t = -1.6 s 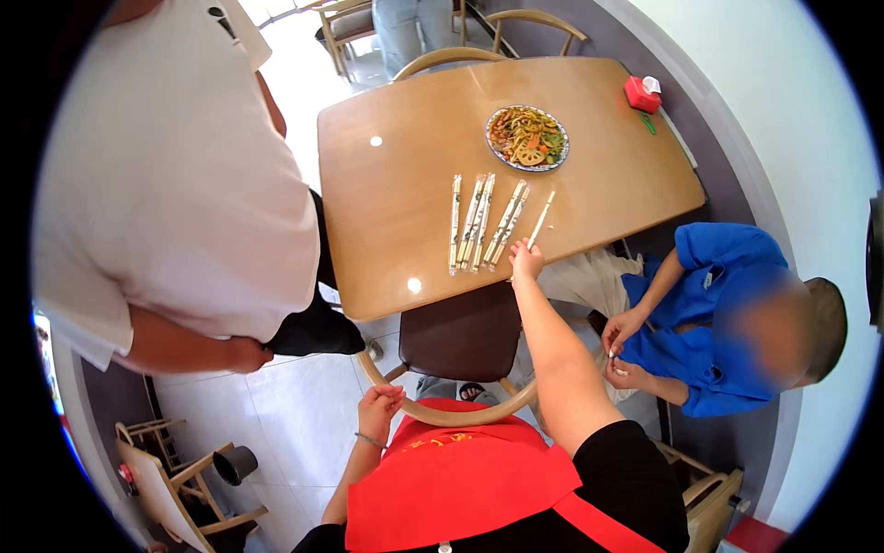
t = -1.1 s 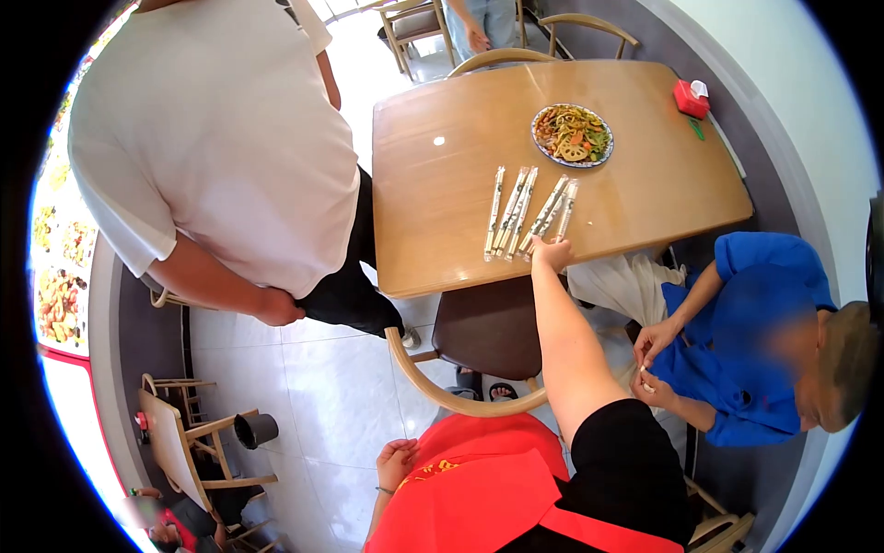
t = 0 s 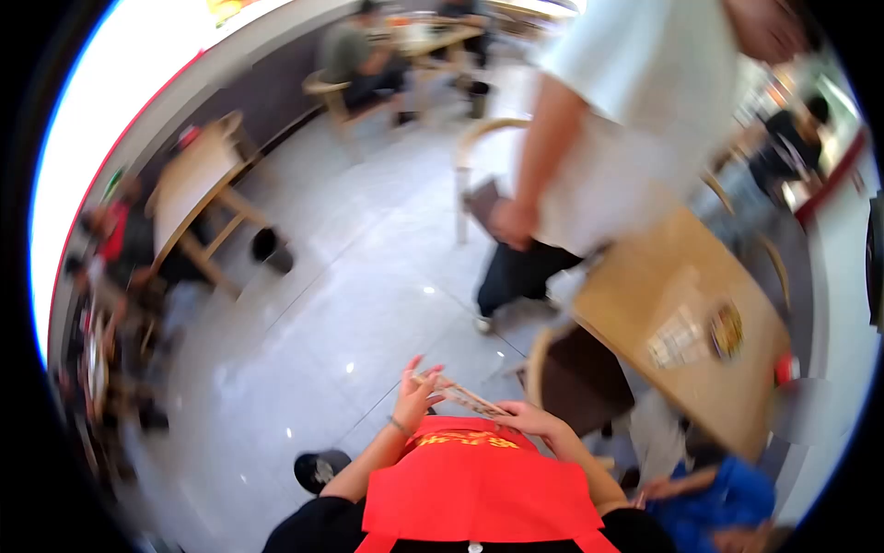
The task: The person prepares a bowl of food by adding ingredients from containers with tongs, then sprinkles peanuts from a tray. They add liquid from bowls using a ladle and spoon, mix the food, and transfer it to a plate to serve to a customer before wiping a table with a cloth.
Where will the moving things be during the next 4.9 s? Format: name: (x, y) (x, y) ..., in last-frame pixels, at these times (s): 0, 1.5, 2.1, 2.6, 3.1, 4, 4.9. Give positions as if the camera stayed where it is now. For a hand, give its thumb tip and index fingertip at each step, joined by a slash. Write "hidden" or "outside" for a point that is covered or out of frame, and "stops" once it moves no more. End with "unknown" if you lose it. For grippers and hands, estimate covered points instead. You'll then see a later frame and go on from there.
paper-wrapped chopsticks: (463, 395) (179, 301) hidden hidden hidden hidden hidden
left hand: (434, 376)/(430, 361) (211, 331)/(219, 328) (178, 372)/(184, 371) (207, 466)/(211, 467) unknown
right hand: (495, 418)/(488, 412) (173, 300)/(179, 302) (160, 365)/(164, 365) (144, 394)/(146, 398) unknown

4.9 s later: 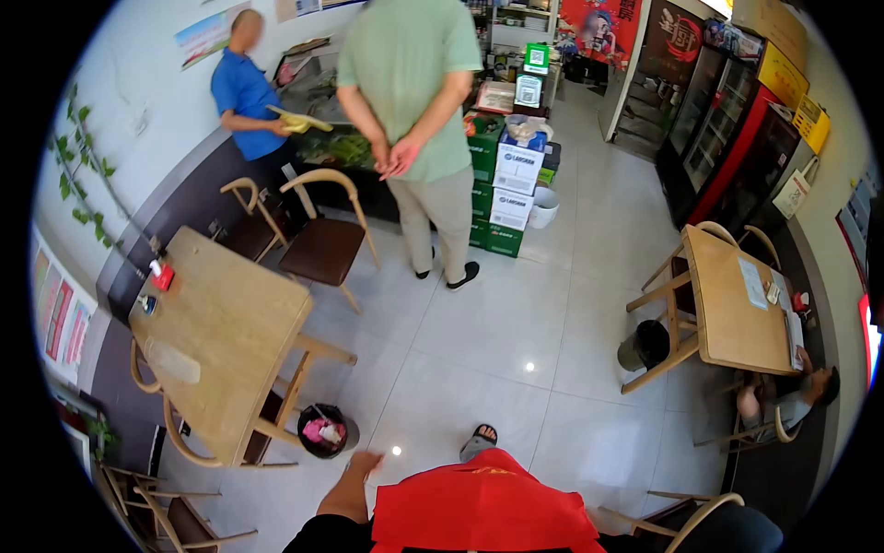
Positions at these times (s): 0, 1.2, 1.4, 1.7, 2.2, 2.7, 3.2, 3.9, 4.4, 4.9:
beige wiping cloth: (539, 127) (539, 127) (540, 127) (535, 135) (573, 148) (550, 190) (485, 269) (279, 300) (265, 314) (210, 303)
left hand: (381, 456)/(374, 464) (502, 166)/(501, 169) (500, 165)/(495, 167) (528, 176)/(518, 174) (540, 168)/(533, 167) (543, 237)/(543, 235) (485, 289)/(479, 287) (277, 329)/(251, 335) (230, 404)/(220, 412) (222, 372)/(215, 368)
right hand: (567, 487)/(563, 495) (573, 161)/(571, 159) (551, 136)/(551, 131) (543, 139)/(545, 135) (577, 141)/(578, 144) (552, 182)/(552, 181) (475, 242)/(473, 251) (293, 269)/(293, 271) (258, 330)/(246, 318) (201, 306)/(200, 305)

